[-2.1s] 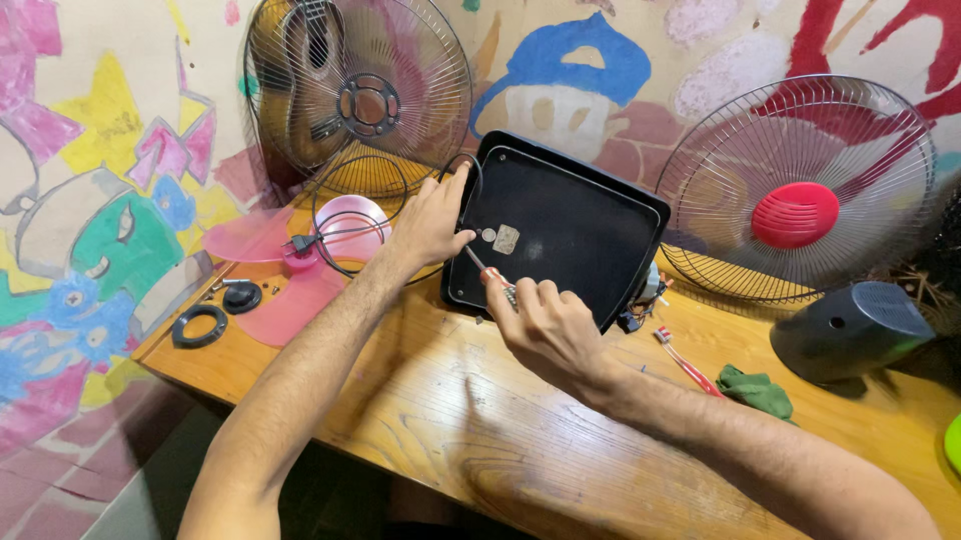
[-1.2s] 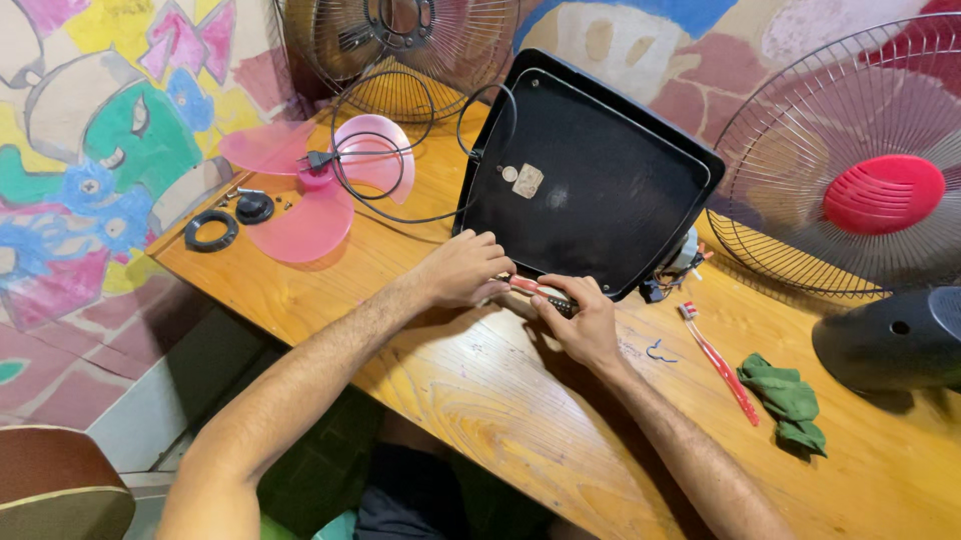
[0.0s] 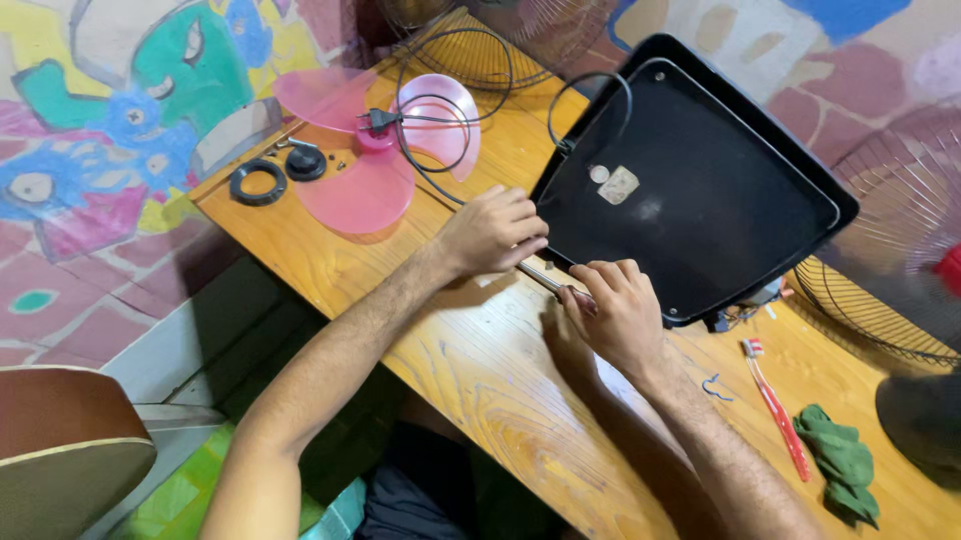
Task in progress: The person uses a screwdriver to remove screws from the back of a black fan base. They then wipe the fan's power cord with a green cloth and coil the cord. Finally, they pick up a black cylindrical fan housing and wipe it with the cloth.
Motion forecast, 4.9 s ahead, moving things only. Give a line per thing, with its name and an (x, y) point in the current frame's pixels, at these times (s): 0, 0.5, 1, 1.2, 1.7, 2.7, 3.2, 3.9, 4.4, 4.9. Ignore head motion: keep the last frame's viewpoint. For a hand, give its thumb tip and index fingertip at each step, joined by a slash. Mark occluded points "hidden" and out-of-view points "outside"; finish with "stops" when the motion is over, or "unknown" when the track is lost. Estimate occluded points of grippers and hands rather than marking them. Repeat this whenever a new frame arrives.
red and white handled screwdriver: (562, 291) hidden hidden hidden hidden (563, 311) stops
left hand: (543, 246)/(536, 235) (360, 90)/(351, 90) (311, 98)/(305, 102) (306, 99)/(302, 102) (303, 101)/(299, 105) (409, 121)/(403, 117) (703, 175)/(710, 157) (759, 204)/(795, 149) stops
right hand: (562, 291)/(574, 270) (441, 212)/(441, 188) (354, 170)/(349, 150) (343, 165)/(337, 154) (353, 166)/(353, 161) (537, 167)/(537, 156) (746, 198)/(751, 177) (796, 216)/(809, 200) (782, 217)/(799, 197) (783, 216)/(795, 199)

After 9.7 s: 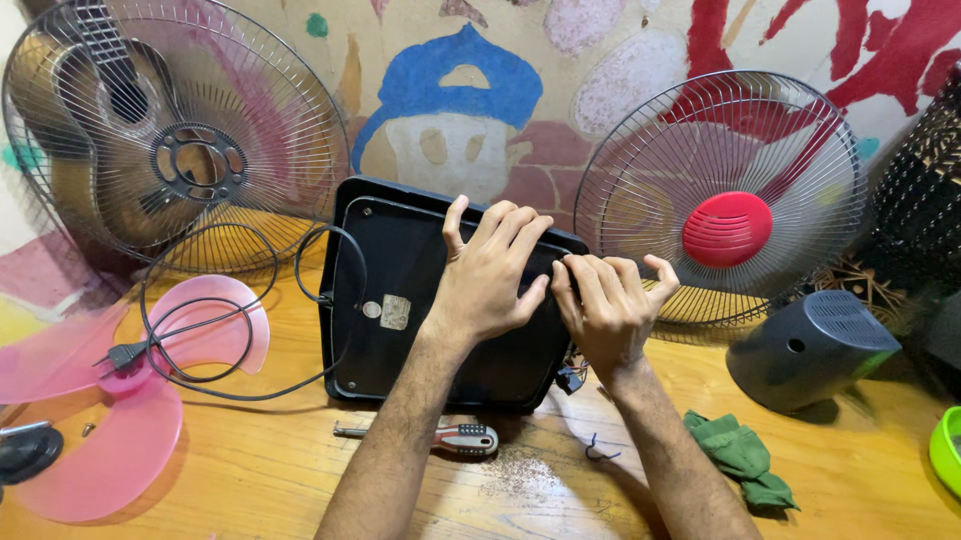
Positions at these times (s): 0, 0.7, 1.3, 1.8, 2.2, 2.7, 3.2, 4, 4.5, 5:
red and white handled screwdriver: (440, 436) (440, 436) (440, 436) (443, 434) (550, 357) (660, 328) (665, 337) (655, 346) (656, 339) (641, 343)
left hand: (543, 282)/(544, 220) (541, 287)/(546, 230) (491, 329)/(491, 303) (478, 346)/(477, 321) (507, 346)/(501, 308) (575, 296)/(577, 262) (573, 281)/(575, 265) stops
right hand: (559, 265)/(569, 260) (564, 278)/(580, 261) (471, 442)/(463, 404) (476, 454)/(466, 417) (581, 379)/(582, 340) (686, 355)/(721, 331) (680, 363)/(712, 344) (666, 378)/(680, 357) (667, 368)/(697, 347) (650, 379)/(653, 351)

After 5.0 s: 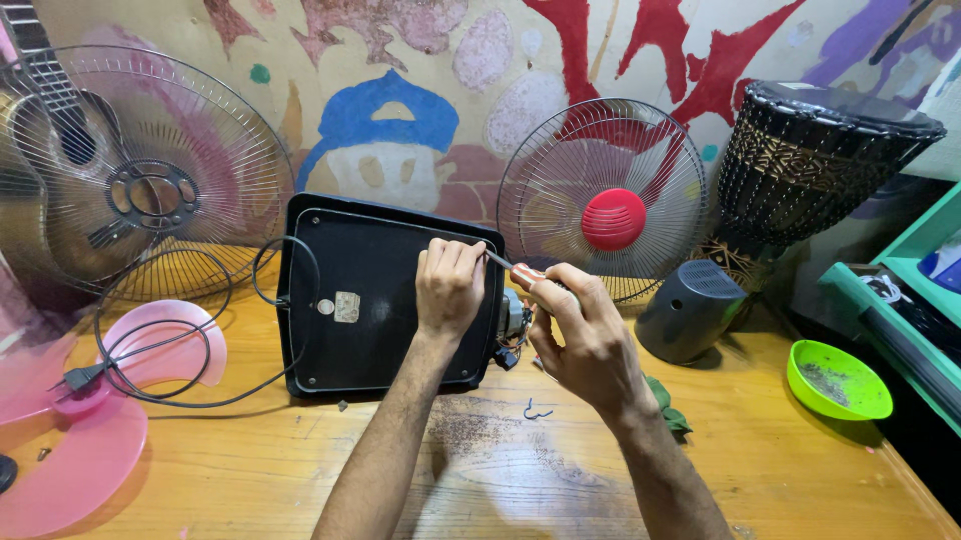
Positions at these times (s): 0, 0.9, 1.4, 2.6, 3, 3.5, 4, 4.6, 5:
red and white handled screwdriver: (524, 276) (520, 278) (520, 277) (512, 285) (492, 275) (494, 270) (496, 265) (490, 264) (494, 270)
right hand: (536, 305)/(530, 277) (531, 311)/(530, 269) (509, 309)/(535, 271) (494, 314)/(516, 286) (512, 302)/(516, 288) (510, 310)/(497, 292) (477, 296)/(506, 266) (495, 293)/(524, 266) (511, 292)/(509, 274)

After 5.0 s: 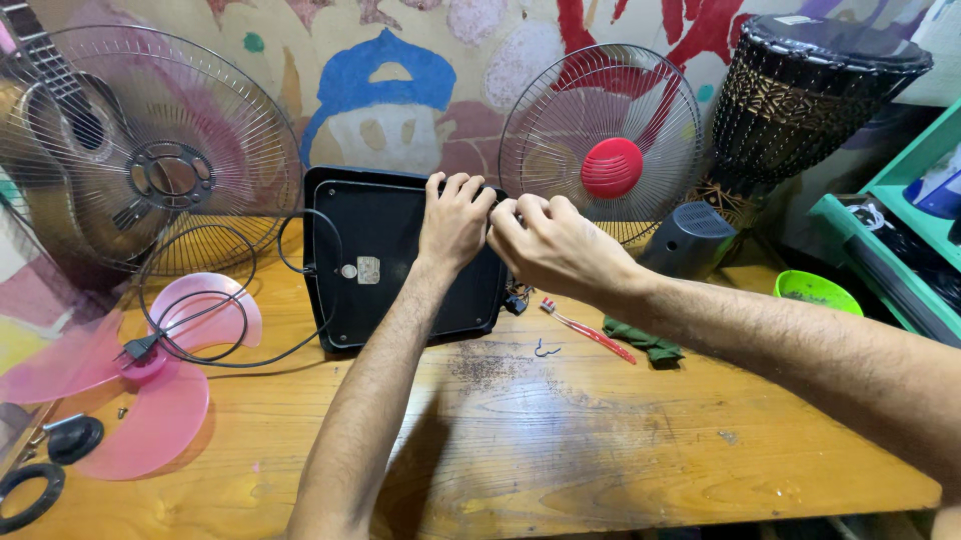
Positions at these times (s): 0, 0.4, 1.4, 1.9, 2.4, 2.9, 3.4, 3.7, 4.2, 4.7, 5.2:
right hand: (522, 236)/(519, 220) (506, 230)/(519, 223) (519, 228)/(511, 208) (505, 249)/(534, 228) (509, 249)/(511, 240) (516, 239)/(542, 232) (530, 242)/(525, 224) (512, 239)/(538, 224) (503, 256)/(505, 242) (524, 250)/(520, 228) (527, 249)/(523, 237)

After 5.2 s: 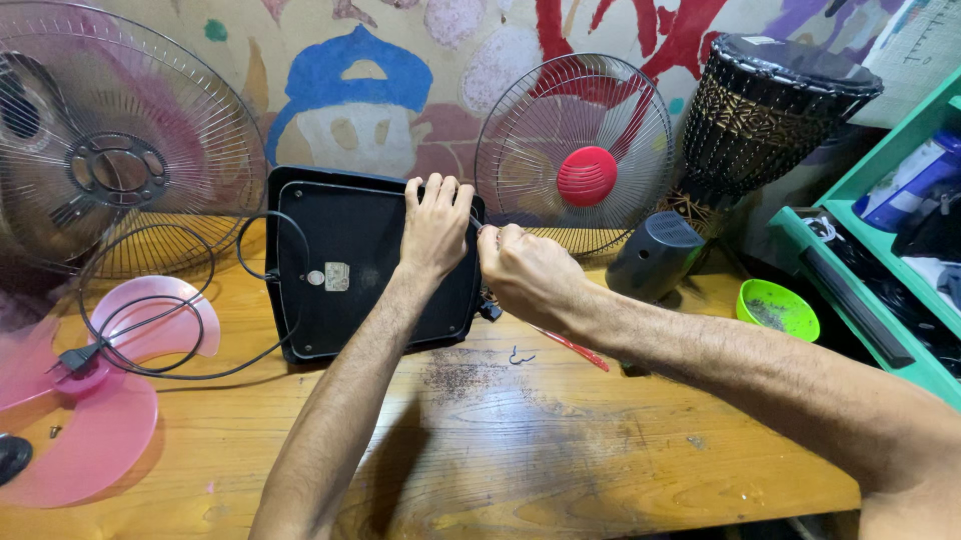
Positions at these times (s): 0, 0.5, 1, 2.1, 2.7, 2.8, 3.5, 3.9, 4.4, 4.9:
red and white handled screwdriver: (478, 226) (483, 227) (485, 232) (530, 253) (583, 251) (580, 261) (565, 280) (563, 282) stops
left hand: (452, 218)/(463, 193) (454, 217)/(464, 194) (455, 217)/(464, 194) (454, 217)/(467, 193) (494, 255)/(500, 229) (501, 260)/(507, 237) (504, 292)/(508, 277) (506, 295)/(506, 282) (505, 295)/(503, 284) (503, 298)/(499, 286)
right hand: (509, 257)/(505, 245) (490, 254)/(500, 239) (486, 255)/(502, 240) (532, 274)/(540, 249) (596, 265)/(598, 251) (590, 275)/(593, 262) (575, 295)/(579, 280) (572, 298)/(574, 282) (571, 301)/(573, 285) (570, 306)/(573, 286)

